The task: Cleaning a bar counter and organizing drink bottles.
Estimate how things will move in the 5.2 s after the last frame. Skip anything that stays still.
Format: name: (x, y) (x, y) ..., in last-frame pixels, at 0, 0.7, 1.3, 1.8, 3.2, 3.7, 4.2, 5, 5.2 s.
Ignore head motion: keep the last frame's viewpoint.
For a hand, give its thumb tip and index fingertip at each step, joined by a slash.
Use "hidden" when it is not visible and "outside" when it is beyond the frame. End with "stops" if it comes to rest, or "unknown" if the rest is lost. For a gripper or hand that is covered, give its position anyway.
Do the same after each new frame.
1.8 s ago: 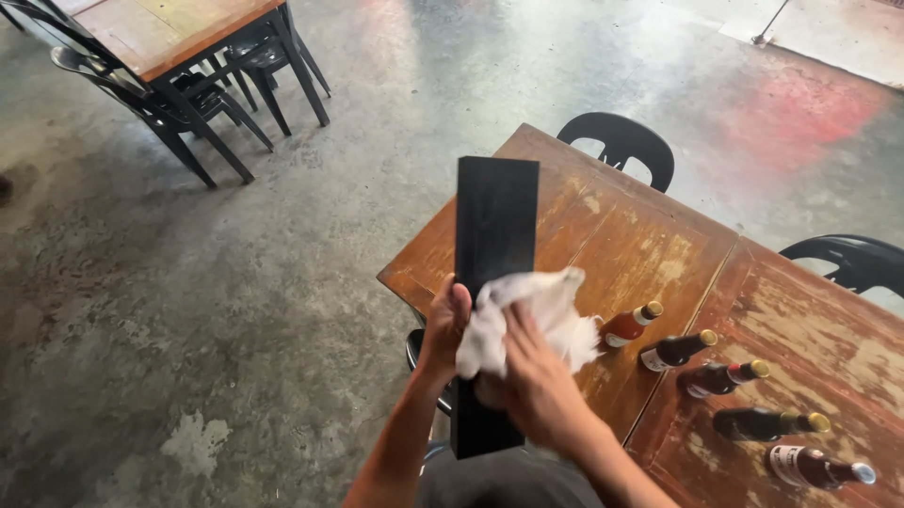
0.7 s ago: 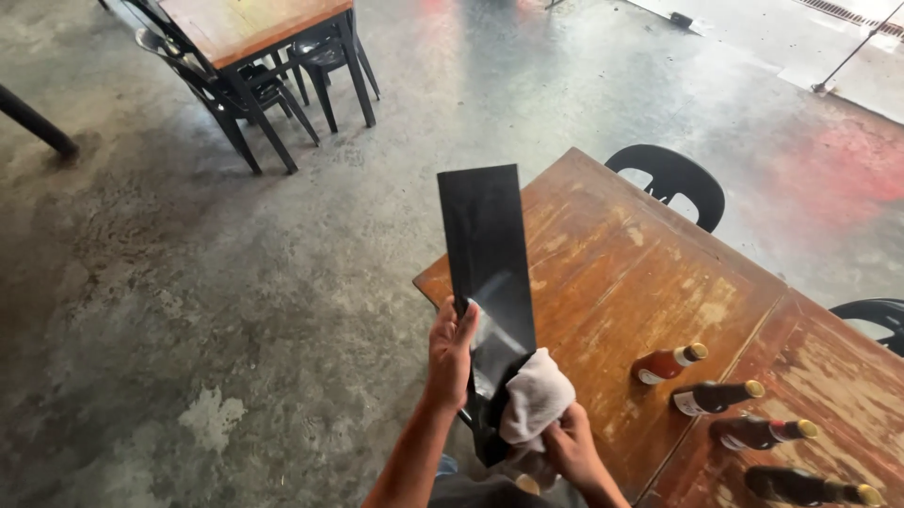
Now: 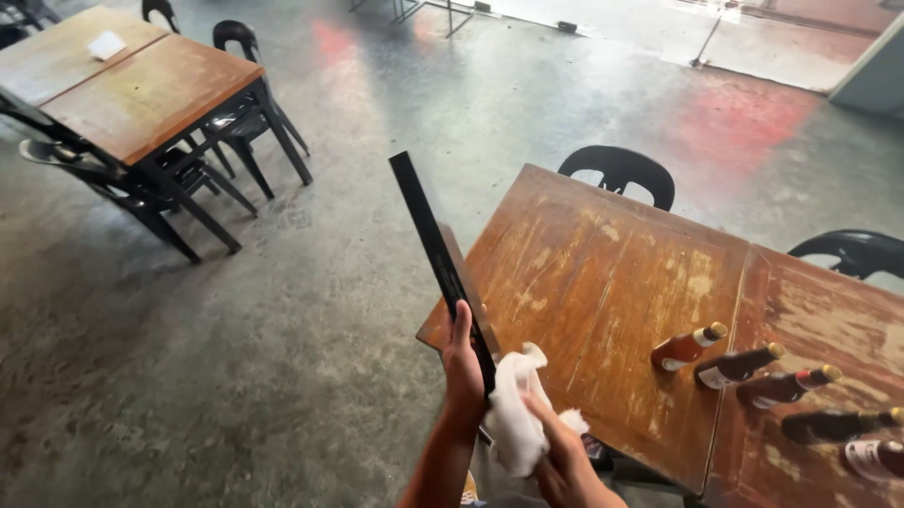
long black bottle holder tray: (455, 289) (543, 292) (584, 302) (570, 300) (527, 309) (489, 292) (474, 284) (518, 300) (557, 315)
white cleaning cloth: (520, 412) (545, 392) (589, 410) (640, 411) (562, 316) (517, 316) (490, 366) (535, 387) (567, 397)
left hand: (460, 306)/(496, 299) (536, 316)/(553, 306) (542, 314)/(526, 281) (579, 328)/(575, 325) (531, 322)/(539, 314) (477, 310)/(496, 306) (470, 304)/(503, 312) (490, 309)/(528, 327) (536, 318)/(571, 339)
right hand: (527, 420)/(524, 386) (537, 393)/(561, 338) (572, 408)/(568, 378) (636, 408)/(623, 385) (573, 330)/(556, 283) (527, 328)/(519, 280) (502, 367)/(492, 343) (534, 400)/(523, 377) (558, 400)/(553, 366)

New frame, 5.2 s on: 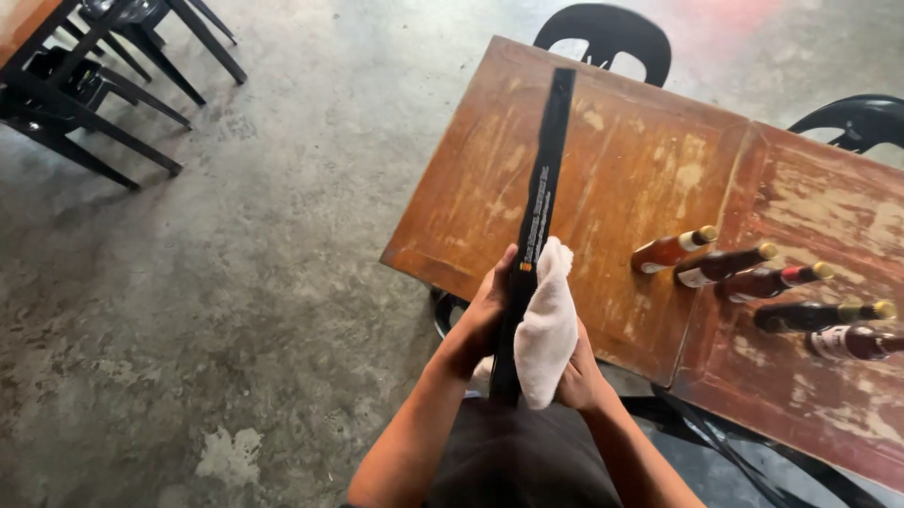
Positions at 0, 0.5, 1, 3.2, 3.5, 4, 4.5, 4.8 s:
long black bottle holder tray: (533, 237) (607, 253) (576, 288) (483, 208) (517, 211) (525, 205) (523, 214) (525, 214)
white cleaning cloth: (545, 327) (633, 306) (619, 226) (516, 315) (574, 268) (600, 282) (596, 289) (594, 292)
left hand: (508, 243)/(549, 262) (574, 275)/(610, 286) (552, 307)/(562, 314) (484, 277)/(455, 223) (521, 280)/(497, 231) (551, 244)/(490, 219) (541, 253)/(490, 227) (540, 257)/(485, 230)
right hand: (535, 332)/(529, 295) (610, 317)/(604, 281) (598, 244)/(587, 191) (481, 367)/(475, 326) (521, 282)/(514, 227) (577, 279)/(561, 265) unknown

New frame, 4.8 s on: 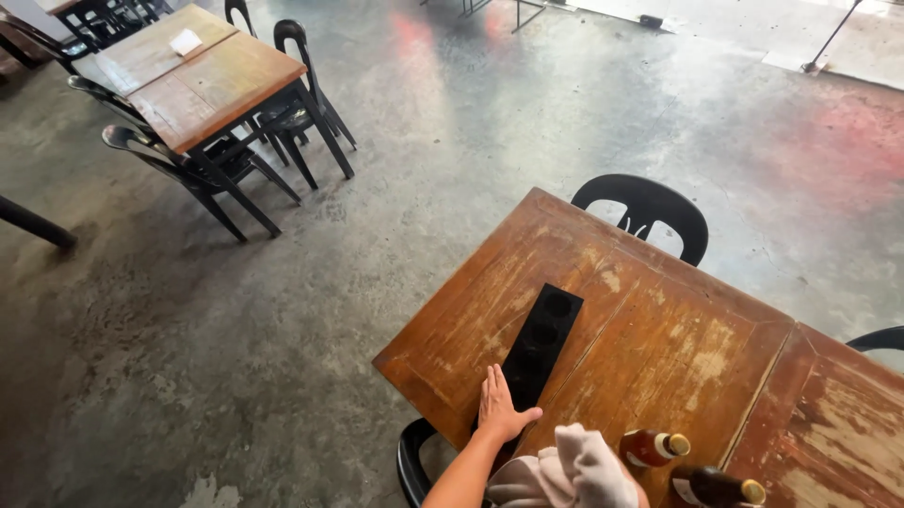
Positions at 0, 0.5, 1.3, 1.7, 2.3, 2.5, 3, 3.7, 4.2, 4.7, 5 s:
white cleaning cloth: (572, 473) (516, 425) outside outside outside outside (170, 464) (119, 446) outside outside outside
left hand: (535, 409)/(488, 361) (440, 464)/(392, 392) outside outside outside outside (163, 497)/(156, 502) (61, 466)/(57, 465) outside outside outside
right hand: (571, 486)/(550, 445) (538, 403)/(501, 353) outside/(423, 476) outside outside outside (131, 418)/(91, 458) (25, 375)/(5, 354) outside outside outside

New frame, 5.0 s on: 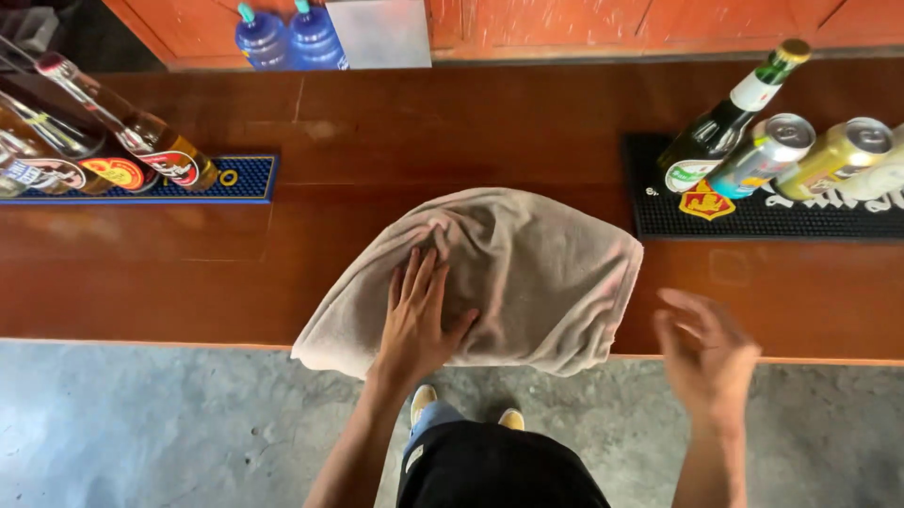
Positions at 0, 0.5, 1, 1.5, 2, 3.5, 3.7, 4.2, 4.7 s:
white cleaning cloth: (487, 282) (450, 250) (409, 133) (418, 71) (428, 60) (540, 232) (550, 253) (545, 214) (563, 100)
left hand: (474, 309)/(447, 260) (460, 269)/(419, 194) (421, 144)/(396, 66) (424, 86)/(411, 10) (442, 71)/outside (572, 264)/(518, 199) (585, 280)/(526, 213) (589, 215)/(528, 161) (611, 97)/(573, 55)
right hand: (650, 318)/(653, 294) (453, 292)/(481, 218) (411, 158)/(453, 100) (414, 100)/(460, 46) (429, 87)/(467, 32) (565, 286)/(592, 212) (577, 299)/(603, 225) (580, 236)/(584, 166) (603, 107)/(611, 52)

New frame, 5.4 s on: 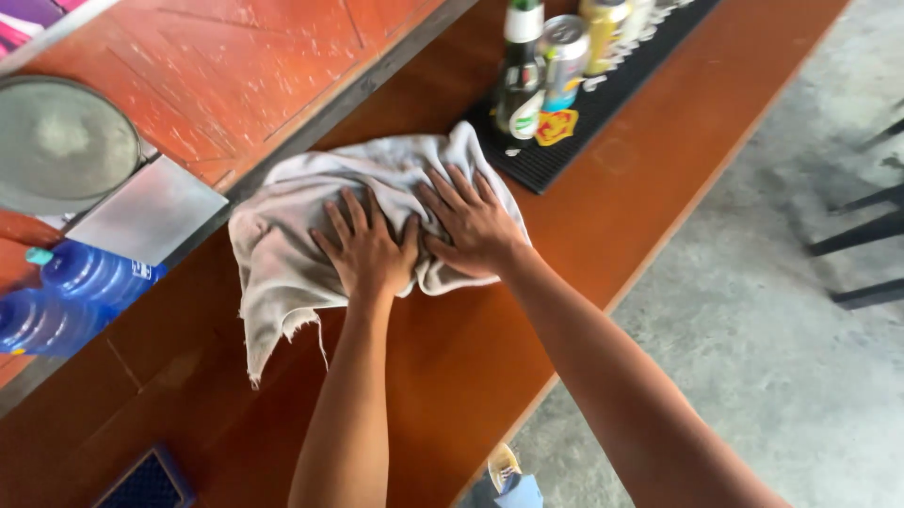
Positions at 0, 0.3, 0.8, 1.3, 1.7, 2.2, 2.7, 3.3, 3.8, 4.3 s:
white cleaning cloth: (370, 226) (414, 271) (412, 286) (408, 273) (417, 282) (456, 267) (466, 272) (482, 284) (569, 206) (583, 191)
left hand: (414, 219)/(361, 186) (473, 280)/(426, 236) (501, 304)/(470, 256) (520, 279)/(501, 234) (533, 303)/(534, 255) (569, 273)/(554, 226) (578, 273)/(555, 239) (646, 295)/(597, 247) (723, 190)/(668, 160) (739, 161)/(681, 147)
right hand: (428, 242)/(421, 183) (485, 302)/(487, 248) (506, 323)/(548, 285) (529, 293)/(581, 267) (539, 302)/(600, 284) (582, 268)/(632, 244) (594, 262)/(643, 236) (603, 251)/(667, 234) (684, 172)/(743, 161) (706, 146)/(759, 132)

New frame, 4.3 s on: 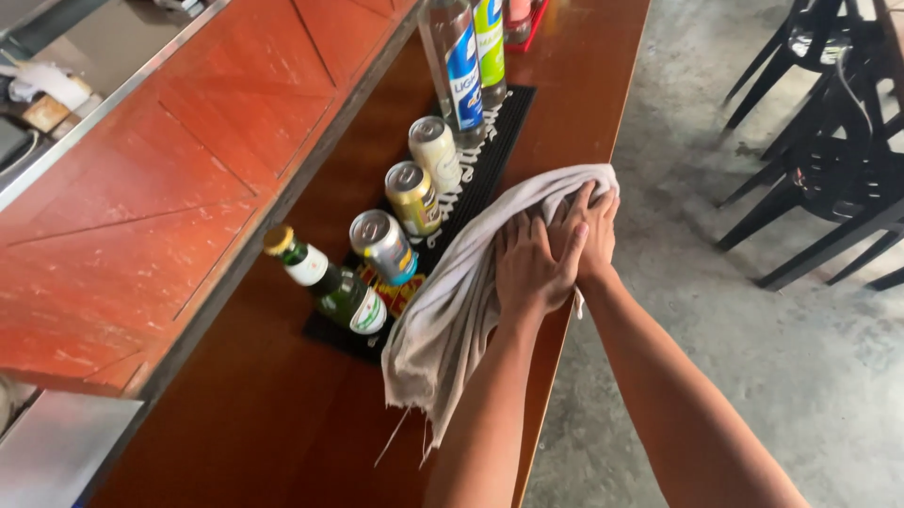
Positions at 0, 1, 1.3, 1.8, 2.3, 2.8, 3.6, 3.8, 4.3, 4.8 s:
white cleaning cloth: (466, 289) (459, 382) (438, 427) outside outside outside hidden hidden outside hidden
left hand: (582, 232)/(533, 224) outside/(479, 436) outside outside outside outside unknown
right hand: (557, 211)/(595, 185) (506, 415)/(520, 360) (495, 468)/(508, 435) outside outside unknown

